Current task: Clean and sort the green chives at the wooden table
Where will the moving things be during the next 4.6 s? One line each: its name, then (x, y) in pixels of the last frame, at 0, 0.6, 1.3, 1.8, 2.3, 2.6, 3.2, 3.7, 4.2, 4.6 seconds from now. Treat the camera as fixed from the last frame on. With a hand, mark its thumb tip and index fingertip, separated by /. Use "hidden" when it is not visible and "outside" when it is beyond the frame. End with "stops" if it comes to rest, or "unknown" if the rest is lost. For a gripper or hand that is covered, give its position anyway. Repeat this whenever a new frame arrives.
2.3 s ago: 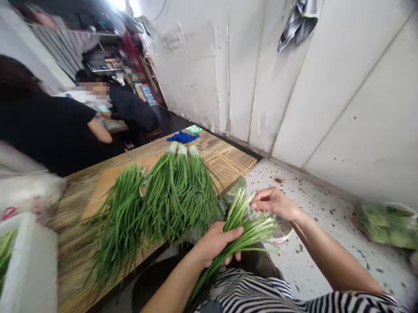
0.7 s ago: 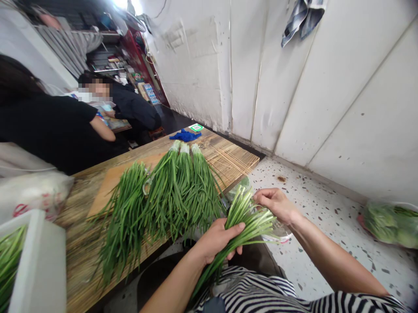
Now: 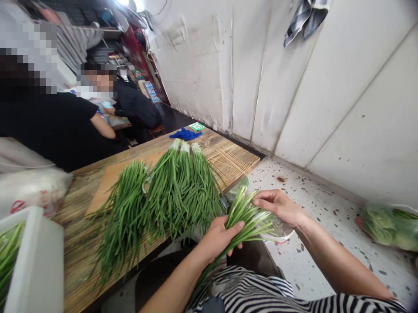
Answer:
bunch of green chives: (236, 235) (237, 236) (239, 237) (236, 238) (237, 240) (238, 242) (238, 242) (239, 244) (240, 242) (238, 238)
left hand: (247, 221)/(241, 230) (247, 222)/(242, 234) (250, 223)/(244, 234) (247, 226)/(242, 236) (248, 229)/(242, 241) (250, 231)/(243, 242) (249, 231)/(243, 242) (248, 233)/(243, 246) (251, 231)/(244, 244) (248, 226)/(243, 234)
right hand: (253, 203)/(253, 208) (254, 199)/(254, 203) (261, 200)/(253, 195) (257, 211)/(253, 211) (258, 211)/(257, 210) (261, 213)/(264, 213) (258, 213)/(254, 214) (276, 191)/(280, 201) (257, 205)/(255, 206) (258, 206)/(254, 207)

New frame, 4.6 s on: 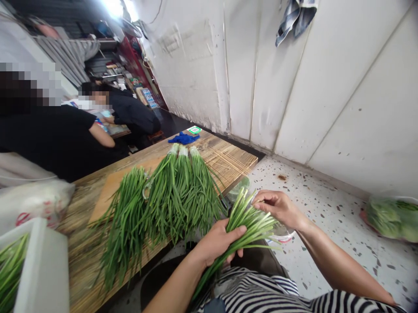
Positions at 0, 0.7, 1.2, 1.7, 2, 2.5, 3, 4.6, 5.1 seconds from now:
bunch of green chives: (238, 239) (237, 235) (237, 234) (234, 230) (228, 230) (231, 237) (233, 236) (241, 236) (243, 233)
left hand: (247, 226)/(243, 235) (244, 220)/(242, 236) (244, 218)/(244, 233) (239, 215)/(239, 230) (237, 214)/(236, 229) (239, 220)/(236, 239) (242, 221)/(239, 235) (250, 226)/(244, 244) (252, 232)/(244, 248)
right hand: (256, 206)/(252, 207) (259, 203)/(254, 207) (274, 190)/(277, 198) (274, 196)/(276, 206) (264, 187)/(260, 185) (241, 204)/(239, 206) (248, 210)/(244, 209) unknown

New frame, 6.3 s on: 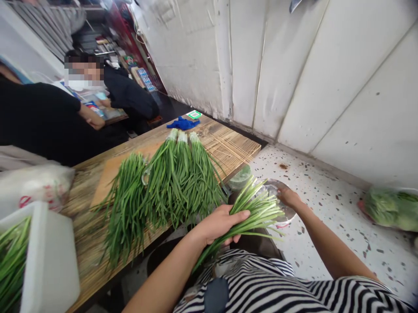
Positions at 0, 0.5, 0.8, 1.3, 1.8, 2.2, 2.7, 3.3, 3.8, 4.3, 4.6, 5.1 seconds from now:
left hand: (250, 212)/(245, 227) (250, 213)/(245, 224) (246, 215)/(242, 227) (242, 208)/(241, 221) (244, 209)/(242, 214) (247, 211)/(242, 220) (245, 210)/(242, 221) (244, 209)/(242, 226) stops
right hand: (277, 193)/(278, 195) (264, 194)/(256, 189) (259, 196)/(261, 197) (268, 181)/(272, 191) (257, 191)/(259, 197) (261, 193)/(262, 195) (264, 190)/(258, 195) (252, 197)/(250, 198) (252, 200)/(250, 201) (249, 207)/(248, 207) (252, 198)/(250, 200) (260, 196)/(254, 194)

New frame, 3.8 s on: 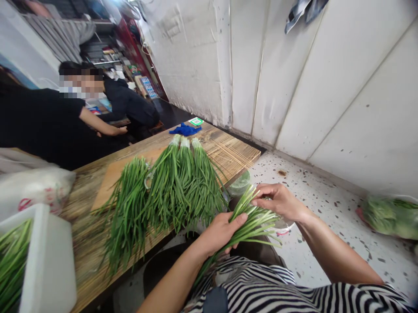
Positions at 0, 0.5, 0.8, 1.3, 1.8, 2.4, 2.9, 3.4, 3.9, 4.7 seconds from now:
bunch of green chives: (238, 228) (239, 229) (239, 227) (239, 227) (239, 229) (239, 229) (238, 229) (240, 228) (239, 230) (231, 232)
left hand: (247, 214)/(244, 231) (248, 215)/(244, 233) (248, 212)/(244, 230) (249, 213)/(244, 230) (244, 208)/(245, 232) (246, 213)/(245, 234) (247, 214)/(244, 232) (250, 214)/(246, 229) (251, 216)/(247, 232) (246, 215)/(248, 215)
right hand: (253, 203)/(251, 205) (251, 209)/(250, 210) (254, 201)/(251, 203) (261, 199)/(255, 197) (261, 201)/(260, 202) (255, 204)/(252, 206) (268, 187)/(266, 190) (274, 188)/(265, 181) (260, 202)/(258, 205) (260, 214)/(248, 209)

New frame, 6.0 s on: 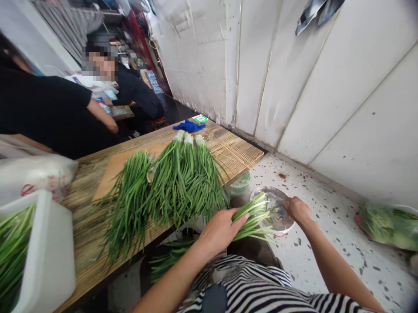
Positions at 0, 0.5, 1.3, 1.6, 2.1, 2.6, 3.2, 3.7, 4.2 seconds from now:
left hand: (249, 214)/(248, 217) (249, 216)/(248, 214) (249, 218)/(245, 234) (247, 215)/(244, 237) (248, 212)/(246, 218) (247, 213)/(246, 210) (248, 215)/(247, 213) (249, 216)/(248, 216) (251, 220)/(251, 218)
right hand: (280, 198)/(286, 206) (260, 207)/(263, 217) (264, 214)/(270, 216) (288, 195)/(291, 205) (282, 185)/(277, 192) (257, 204)/(252, 206) (260, 209)/(253, 208) (263, 212)/(254, 211) (261, 212)/(255, 213)

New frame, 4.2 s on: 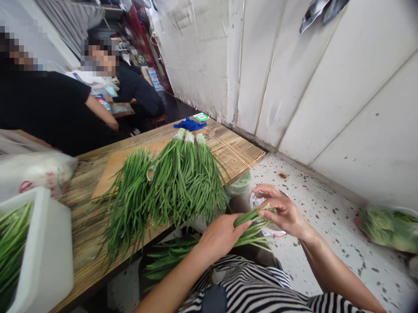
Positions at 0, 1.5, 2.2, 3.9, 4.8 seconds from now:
bunch of green chives: (230, 235) (236, 239) (236, 238) (237, 240) (236, 243)
left hand: (252, 220)/(251, 219) (249, 220)/(244, 241) (248, 219)/(242, 245) (249, 220)/(243, 242) (250, 225)/(242, 245)
right hand: (261, 213)/(256, 214) (259, 211)/(253, 207) (256, 210)/(250, 212) (280, 191)/(281, 191) (283, 182)/(288, 201)

